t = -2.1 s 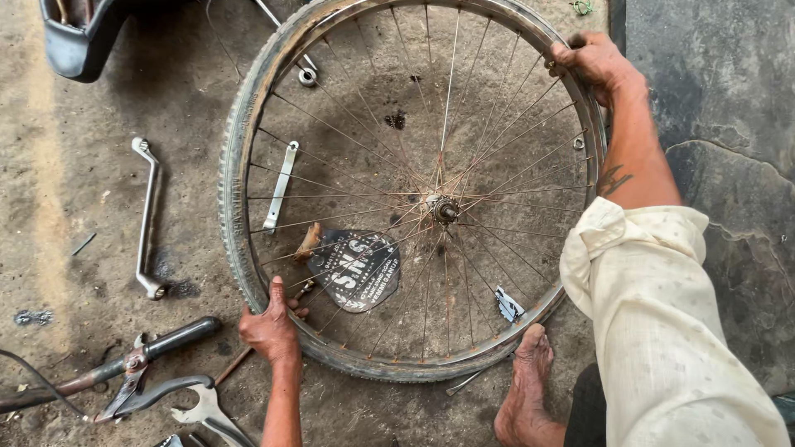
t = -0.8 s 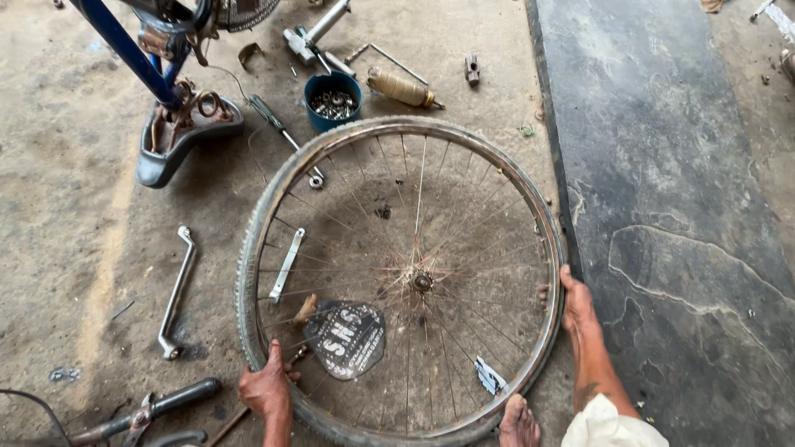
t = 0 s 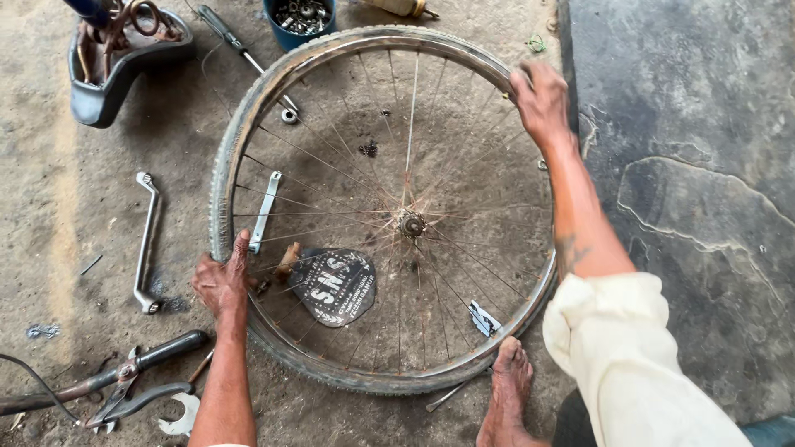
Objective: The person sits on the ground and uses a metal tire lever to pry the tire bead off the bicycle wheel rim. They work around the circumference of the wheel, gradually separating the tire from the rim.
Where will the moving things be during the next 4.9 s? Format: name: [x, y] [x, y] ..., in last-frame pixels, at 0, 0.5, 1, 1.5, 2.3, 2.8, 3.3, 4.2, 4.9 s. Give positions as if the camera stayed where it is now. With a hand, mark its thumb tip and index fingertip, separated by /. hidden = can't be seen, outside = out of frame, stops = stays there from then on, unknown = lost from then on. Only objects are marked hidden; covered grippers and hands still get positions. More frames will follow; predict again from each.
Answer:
bicycle wheel with tire: [388, 211] [389, 211] [397, 210] [383, 218] [389, 260] [404, 284] [395, 297] [403, 328] [406, 326]
metal tire lever: [447, 396] [447, 396] [447, 396] [447, 396] [447, 396] [447, 396] [469, 409] [437, 381] [428, 383]
left hand: [246, 235]/[224, 262] [247, 235]/[218, 257] [253, 238]/[232, 261] [240, 235]/[225, 260] [239, 227]/[218, 250] [252, 240]/[223, 242] [253, 272]/[219, 283] [276, 306]/[275, 312] [280, 295]/[269, 291]
right hand: [517, 78]/[520, 76] [461, 45]/[462, 50] [321, 44]/[351, 50] [525, 103]/[525, 117] [535, 278]/[556, 262] [454, 432]/[444, 412] [455, 432]/[446, 419] [451, 370]/[438, 365] [444, 377]/[433, 367]

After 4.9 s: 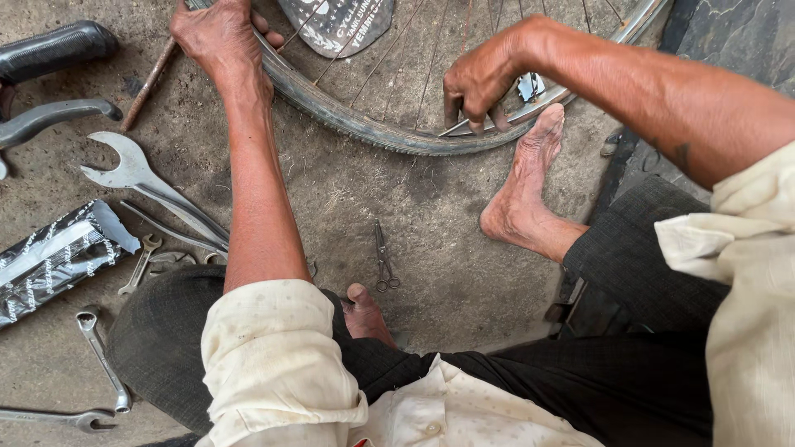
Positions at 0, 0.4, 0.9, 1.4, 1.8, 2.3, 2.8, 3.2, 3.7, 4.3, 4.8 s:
bicycle wheel with tire: [429, 60] [440, 44] [436, 59] [431, 45] [436, 43] [438, 48] [429, 46] [428, 33] [432, 41] [445, 2] [425, 45]
metal tire lever: [465, 123] [465, 166] [497, 121] [491, 101] [489, 99] hidden hidden hidden [451, 173] [444, 179] [474, 172]
left hand: outside outside outside outside outside outside outside/[237, 1] [268, 11]/[266, 19] outside/[236, 1] outside outside
right hand: [475, 125]/[454, 119] [446, 155]/[426, 111] [491, 130]/[474, 121] [491, 121]/[469, 121] [491, 121]/[466, 126] [488, 179]/[462, 137] [463, 194]/[485, 143] [459, 187]/[499, 139] [438, 166]/[500, 130] [440, 163]/[507, 127] [446, 177]/[496, 140]

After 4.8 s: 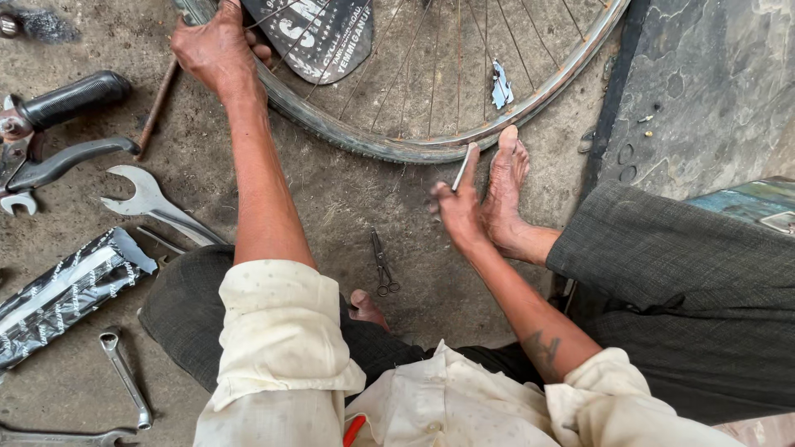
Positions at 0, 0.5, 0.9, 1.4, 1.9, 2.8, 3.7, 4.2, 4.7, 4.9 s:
bicycle wheel with tire: [407, 65] [414, 66] [422, 74] [429, 75] [437, 70] outside [432, 68] [437, 76] [442, 68] [442, 67]
metal tire lever: [460, 174] [450, 161] [445, 129] [439, 131] [410, 183] [438, 161] [440, 142] [414, 123] [410, 149] [408, 171]
left hand: outside/[223, 8] outside/[226, 8] [228, 12]/[229, 16] [232, 18]/[238, 27] [227, 9]/[200, 16] [299, 63]/[288, 63] [298, 66]/[289, 69] [301, 68]/[293, 70] [308, 68]/[300, 70] [310, 69]/[295, 67]
right hand: [436, 182]/[479, 145] [453, 172]/[450, 165] [465, 126]/[444, 124] [442, 133]/[432, 137] [404, 196]/[423, 147] [427, 154]/[441, 142] [456, 142]/[455, 145] [425, 112]/[416, 122] [423, 161]/[402, 140] [410, 179]/[397, 140]

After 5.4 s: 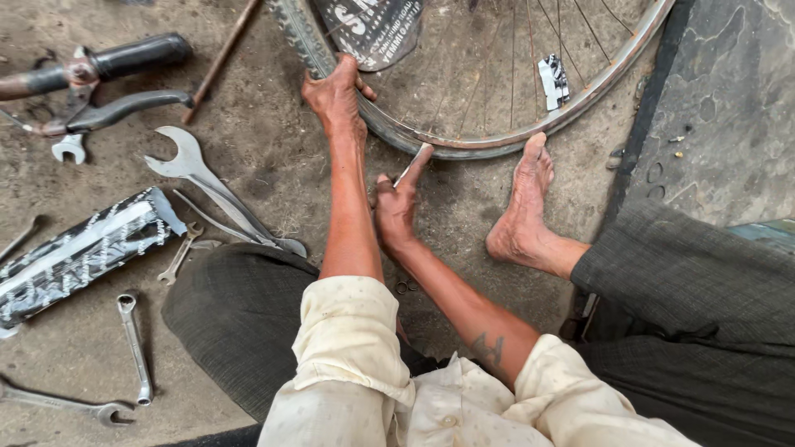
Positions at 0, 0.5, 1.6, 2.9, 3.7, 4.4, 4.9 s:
bicycle wheel with tire: [470, 62] [469, 58] [472, 72] [448, 50] outside outside outside
metal tire lever: [405, 174] [448, 180] [444, 129] [472, 175] [440, 167] [312, 49] [326, 46]
left hand: [350, 55]/[343, 55] [394, 90]/[384, 94] [352, 54]/[341, 56] [402, 99]/[392, 106] outside outside outside
right hand: [386, 174]/[440, 133] [424, 190]/[446, 159] [449, 131]/[434, 132] [468, 189]/[495, 142] [428, 171]/[476, 146] [337, 22]/outside outside

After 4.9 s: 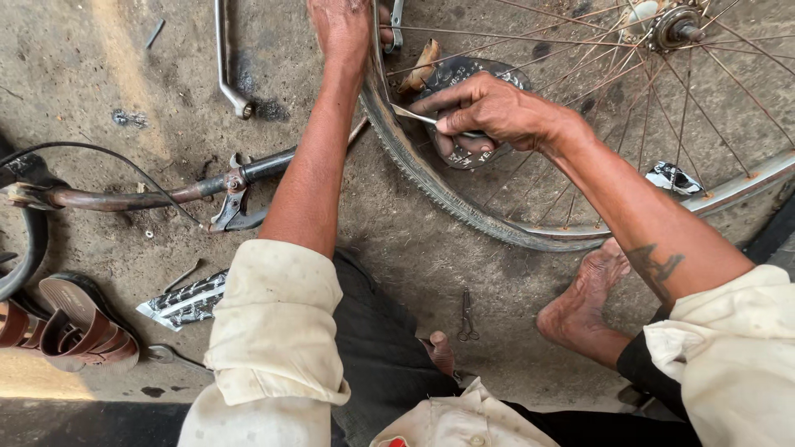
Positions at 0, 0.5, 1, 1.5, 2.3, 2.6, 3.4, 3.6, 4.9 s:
bicycle wheel with tire: [590, 99] [603, 91] [590, 102] [586, 126] [597, 123] [586, 132] [616, 47] [622, 10] outside
metal tire lever: [425, 119] [383, 135] hidden hidden [396, 236] stops
left hand: outside outside outside/[364, 10] [354, 2]/[359, 14] [354, 1]/[357, 7] [352, 2]/[353, 3] [458, 185]/[475, 161] [443, 191]/[466, 157] [470, 176]/[469, 152]
right hand: [441, 127]/[412, 111] [373, 160]/[386, 113] [314, 182]/[366, 129] [361, 185]/[397, 131] [434, 198]/[445, 183] [435, 196]/[452, 189] [455, 196]/[459, 185] [454, 202]/[463, 192] [470, 159]/[461, 159]

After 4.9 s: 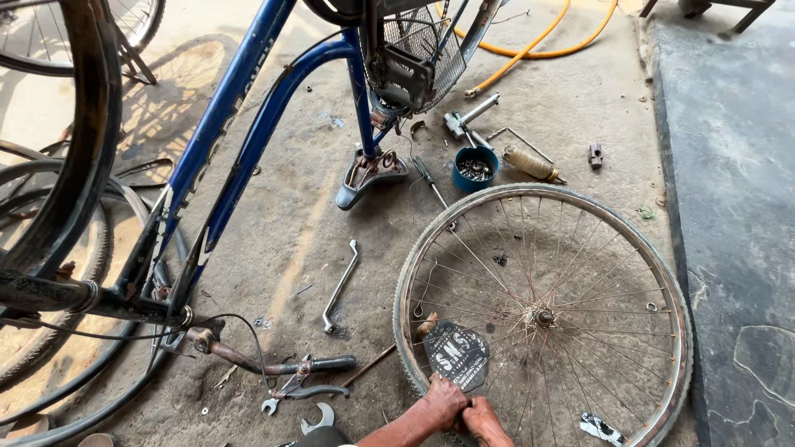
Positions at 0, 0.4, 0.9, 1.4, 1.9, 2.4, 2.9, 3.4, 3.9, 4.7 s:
bicycle wheel with tire: [542, 318] [542, 318] [544, 317] [543, 350] [516, 384] [535, 379] [525, 367] [532, 354] [545, 366] [532, 386]
metal tire lever: outside outside outside outside [375, 432] [435, 377] [445, 375] [417, 395] [404, 396] [401, 397]
left hand: [458, 429]/[458, 410] [458, 424]/[456, 400] [392, 306]/[376, 301] [401, 279]/[387, 294] [395, 285]/[393, 300] [396, 301]/[397, 307] [403, 303]/[401, 310] [405, 297]/[393, 304] [403, 295]/[392, 303] [393, 310]/[397, 325]
right hand: [457, 409]/[451, 410] [456, 406]/[451, 401] [455, 425]/[459, 409] [456, 436]/[452, 420] outside/[390, 446] [442, 382]/[431, 367] [445, 373]/[427, 375] [417, 401]/[419, 388] [392, 410]/[415, 378] [391, 415]/[417, 379]

